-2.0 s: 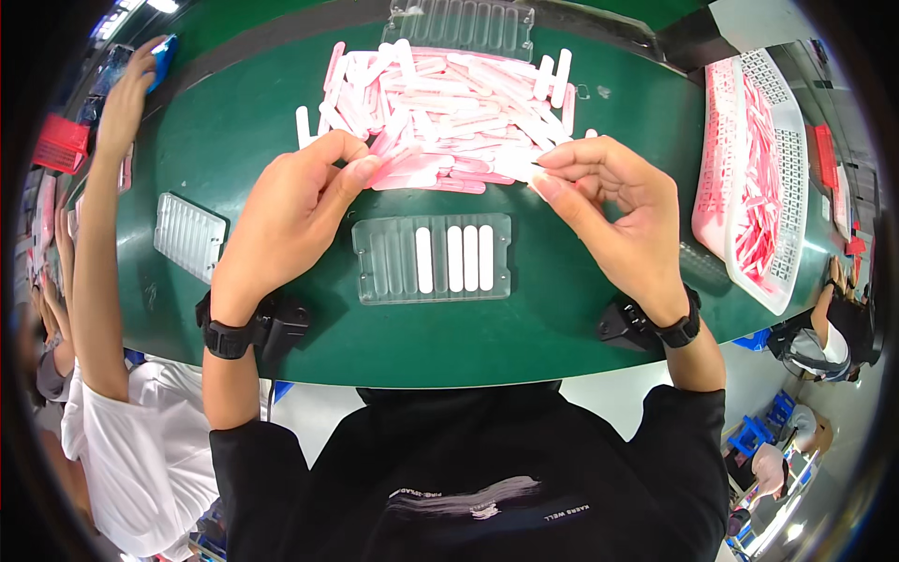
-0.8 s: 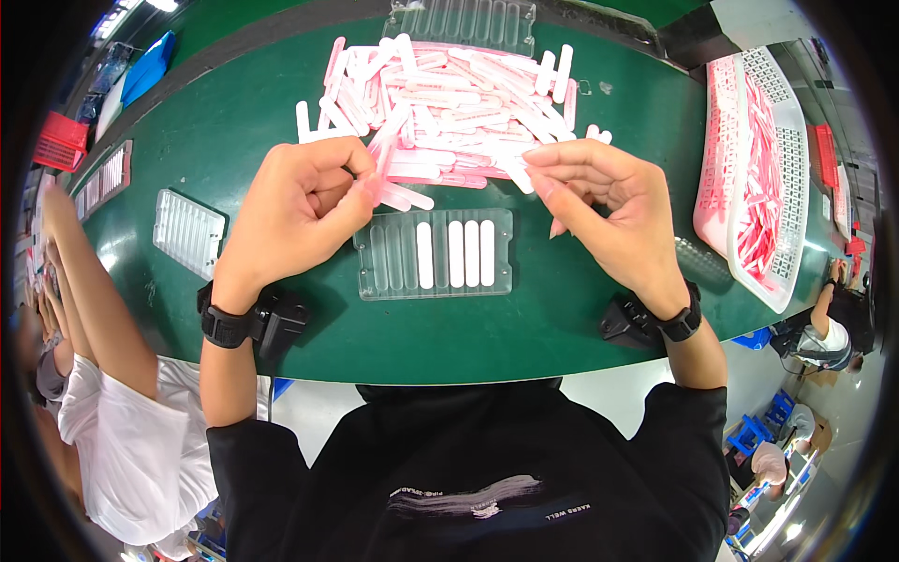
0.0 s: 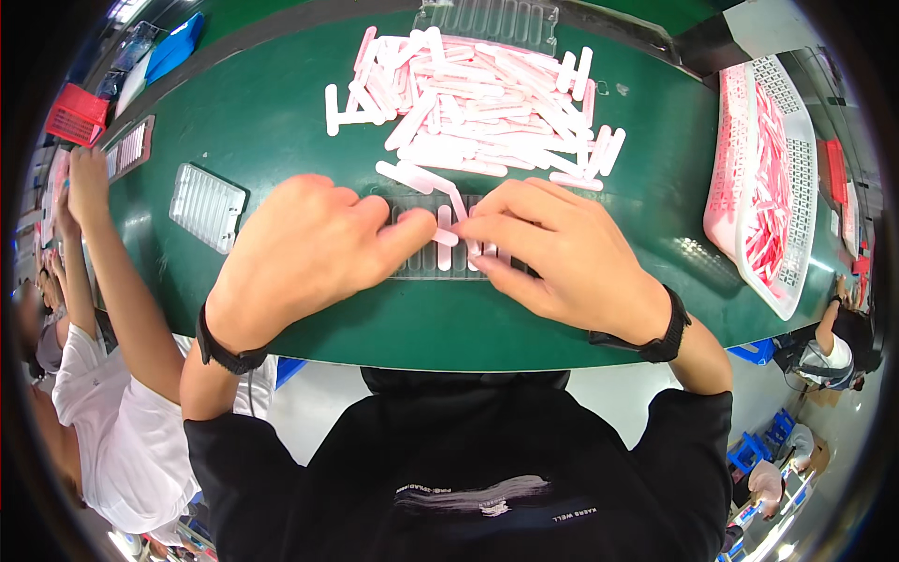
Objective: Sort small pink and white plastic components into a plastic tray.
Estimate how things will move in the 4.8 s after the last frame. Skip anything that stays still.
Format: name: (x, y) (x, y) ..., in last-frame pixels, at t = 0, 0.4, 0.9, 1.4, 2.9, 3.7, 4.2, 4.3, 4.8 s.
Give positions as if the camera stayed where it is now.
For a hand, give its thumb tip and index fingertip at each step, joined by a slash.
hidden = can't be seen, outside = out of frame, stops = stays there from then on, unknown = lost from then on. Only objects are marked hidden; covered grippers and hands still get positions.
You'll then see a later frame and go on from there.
pink and white plastic stick: (458, 208) (455, 227) (458, 240) stops
pink and white plastic stick: hidden (403, 178) (403, 178) (404, 160) (411, 142) (396, 219) (407, 235) (408, 253) (402, 238)
pink and white plastic stick: (576, 181) (576, 181) (576, 181) (570, 181) (574, 176) (432, 193) (419, 228) (421, 235) (417, 237)
left hand: (377, 233)/(389, 225) (415, 267)/(422, 230) (416, 287)/(434, 239) (383, 171)/(363, 170) (402, 160)/(400, 166) (404, 267)/(394, 233) (373, 297)/(402, 246) (369, 300)/(404, 258) (375, 288)/(400, 249)
right hand: (492, 256)/(475, 234) (496, 273)/(476, 246) (503, 290)/(488, 267) (591, 183)/(599, 175) (599, 180)/(603, 177) (464, 226)/(449, 201) (451, 274)/(443, 240) (455, 279)/(451, 245) (482, 281)/(443, 213)

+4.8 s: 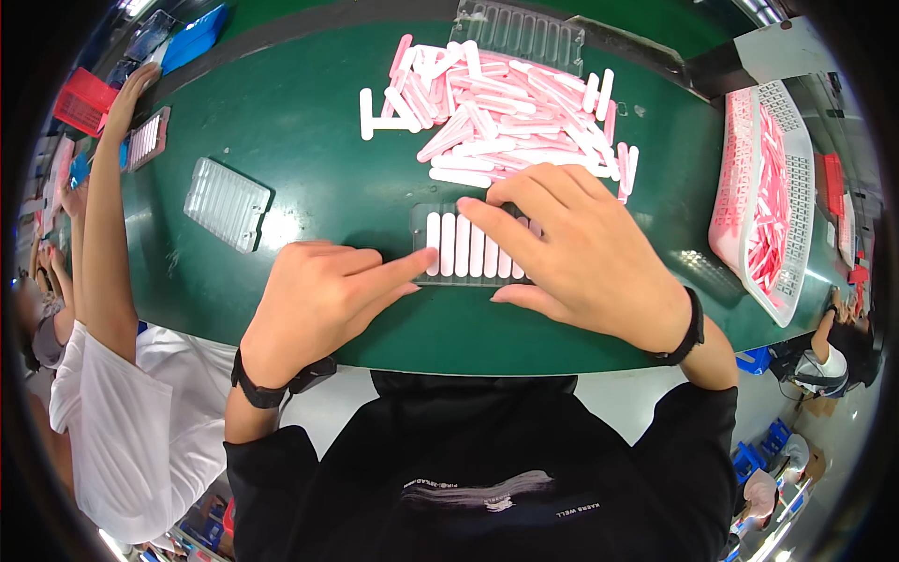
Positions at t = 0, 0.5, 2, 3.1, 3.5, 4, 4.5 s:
clear slotted plastic tray: (482, 244) (341, 128) (195, 113) stops
clear slotted plastic tray: (226, 204) (229, 205) (470, 260) stops
pink and white plastic stick: (367, 114) hidden (359, 118) (459, 99) (462, 101) (464, 121) (478, 192)
pink and white plastic stick: hidden hidden (588, 95) (562, 105) (573, 107) (575, 99) (558, 178)
left hand: (402, 293)/(432, 256) (279, 250)/(224, 200) (360, 123)/(336, 122) (423, 117)/(417, 115) (424, 125)/(420, 120) (423, 137)/(419, 133) (440, 200)/(432, 206)
right hand: (509, 289)/(480, 222) (362, 159)/(341, 92) (596, 126)/(600, 121) (590, 130)/(596, 124) (585, 130)/(590, 133) (597, 121)/(585, 109) (574, 203)/(584, 195)

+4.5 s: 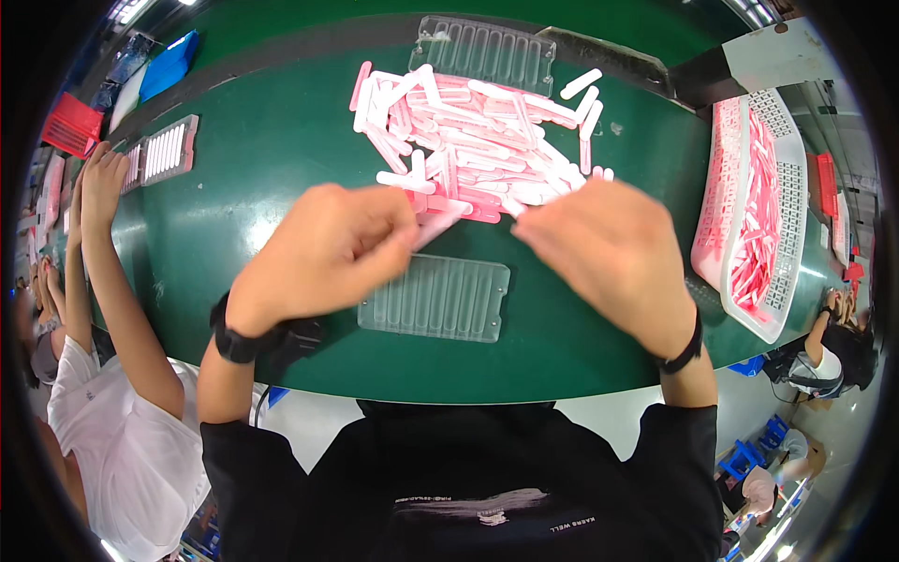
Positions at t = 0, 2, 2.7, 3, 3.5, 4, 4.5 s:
pink and white plastic stick: (434, 229) (451, 278) stops
pink and white plastic stick: (517, 209) (481, 277) stops
pink and white plastic stick: hidden (407, 190) (419, 209) (416, 242) (425, 258) (423, 278) (423, 278)
pink and white plastic stick: hidden (522, 185) (509, 200) (469, 258) (466, 254) (467, 277) (467, 277)
left hand: (399, 237)/(391, 243) (390, 203)/(374, 209) (401, 208)/(400, 216) (398, 246)/(385, 248) (410, 318)/(419, 258) (389, 246)/(402, 226) (379, 197)/(377, 193)
right hand: (535, 235)/(544, 226) (546, 194)/(557, 187) (526, 222)/(531, 211) (490, 282)/(484, 267) (485, 313)/(483, 273) (497, 285)/(514, 273) (523, 234)/(531, 227)

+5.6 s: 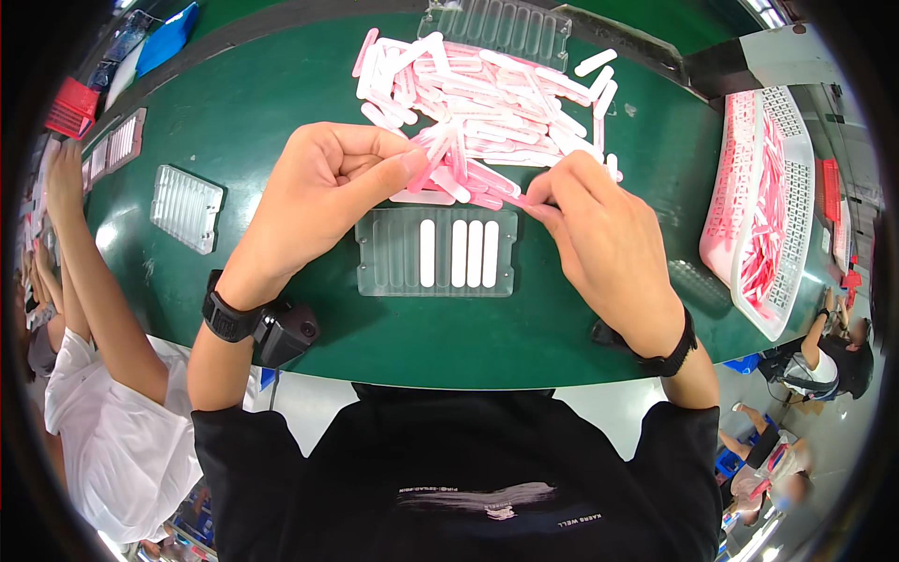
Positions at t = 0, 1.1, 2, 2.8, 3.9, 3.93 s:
pink and white plastic stick: (434, 155) (411, 171) (395, 250) stops
pink and white plastic stick: (511, 198) (501, 187) (446, 228) (440, 253) stops
pink and white plastic stick: hidden hidden hidden (493, 164) (479, 136) (479, 136)
left hand: (418, 164)/(427, 174) (391, 175)/(397, 170) (398, 252)/(388, 205) (385, 145)/(389, 132) (372, 132)/(390, 147) (375, 140)/(389, 153)
right hand: (540, 211)/(545, 201) (539, 207)/(541, 200) (492, 305)/(457, 246) (506, 177)/(514, 161) (491, 154)/(502, 152) (489, 157)/(501, 152)

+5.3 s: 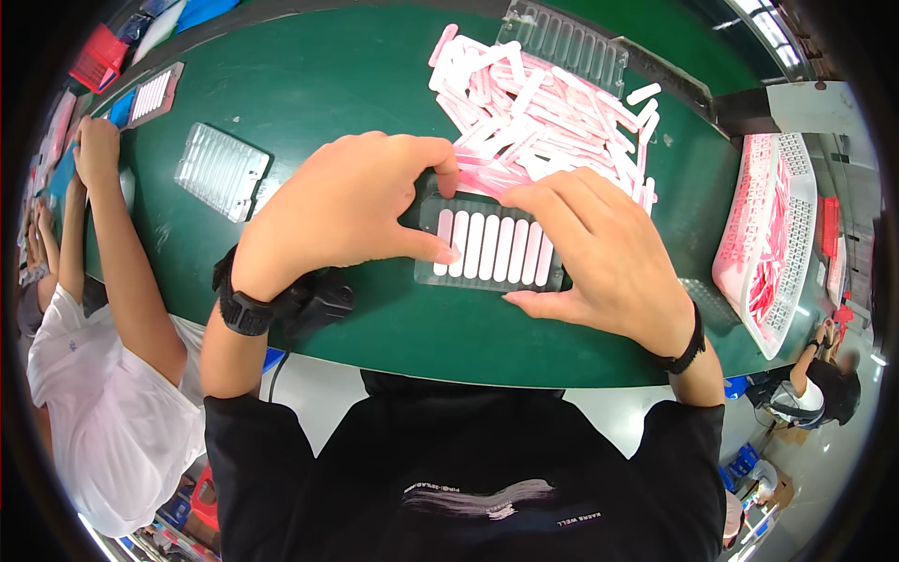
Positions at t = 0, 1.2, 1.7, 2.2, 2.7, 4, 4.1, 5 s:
clear slotted plastic tray: (490, 246) (197, 82) (210, 78) stops
clear slotted plastic tray: (222, 171) (361, 293) (514, 303) stops
pink and white plastic stick: hidden hidden hidden (474, 147) (471, 138) (484, 130) (483, 133) (505, 246)
pink and white plastic stick: hidden hidden hidden (530, 175) (515, 175) (536, 130) (536, 131) (508, 279)
left hand: (435, 255)/(433, 192) (342, 342)/(335, 277) (495, 263)/(476, 236) (439, 164)/(419, 159) (441, 146)/(438, 158) (455, 142)/(466, 145) (458, 140)/(468, 144) (480, 261)/(445, 261)
right hand: (528, 288)/(517, 209) (206, 107)/(235, 48) (619, 144)/(621, 136) (544, 173)/(547, 174) (541, 179)/(544, 165) (571, 145)/(560, 137) (571, 146)/(560, 138) (530, 257)/(534, 248)

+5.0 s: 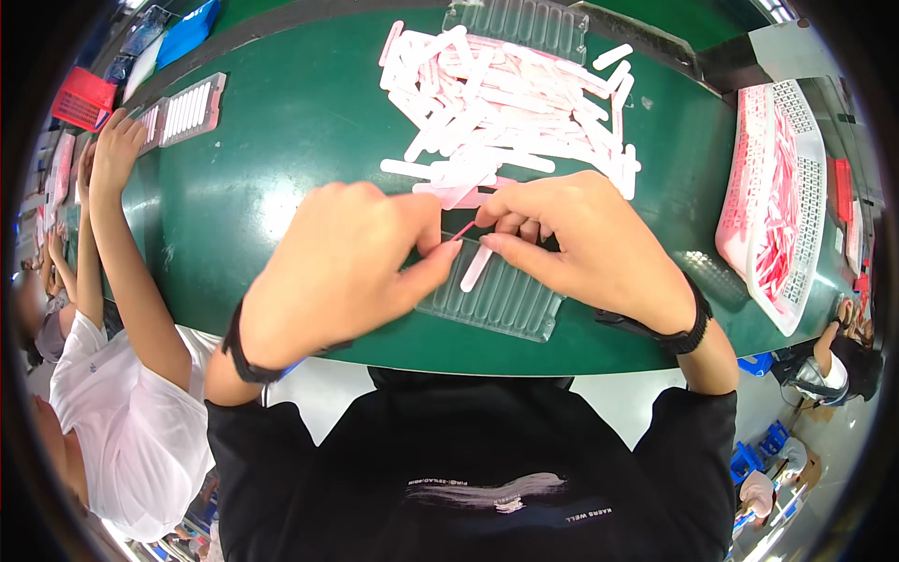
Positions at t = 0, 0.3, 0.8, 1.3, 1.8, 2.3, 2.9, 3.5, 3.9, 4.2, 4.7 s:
clear slotted plastic tray: (492, 289) (492, 289) (488, 284) (497, 262) stops
pink and white plastic stick: (461, 233) (455, 255) (444, 273) (449, 265) stops
pink and white plastic stick: (409, 169) (409, 169) (409, 169) (406, 172) (450, 111) (438, 117) (439, 127) (462, 209) (466, 233) (461, 252) (464, 265)
pink and white plastic stick: hidden hidden hidden hidden (497, 149) (502, 119) (509, 130) (509, 211) (511, 191) (504, 214) (509, 264)
left hand: (449, 250)/(412, 254) (451, 287)/(422, 286) (422, 323)/(442, 284) (403, 189)/(404, 169) (433, 135)/(426, 148) (426, 130)/(426, 134) (422, 130)/(424, 150) (465, 237)/(432, 248) (449, 315)/(461, 258) (446, 314)/(462, 270) (451, 184)/(478, 161)
right hand: (498, 241)/(503, 231) (500, 306)/(501, 278) (514, 331)/(493, 292) (530, 239)/(520, 217) (521, 156)/(525, 147) (520, 136)/(523, 136) (536, 132)/(535, 132) (526, 245)/(520, 218) (538, 277)/(524, 229) (537, 308)/(515, 254) (541, 251)/(548, 248)

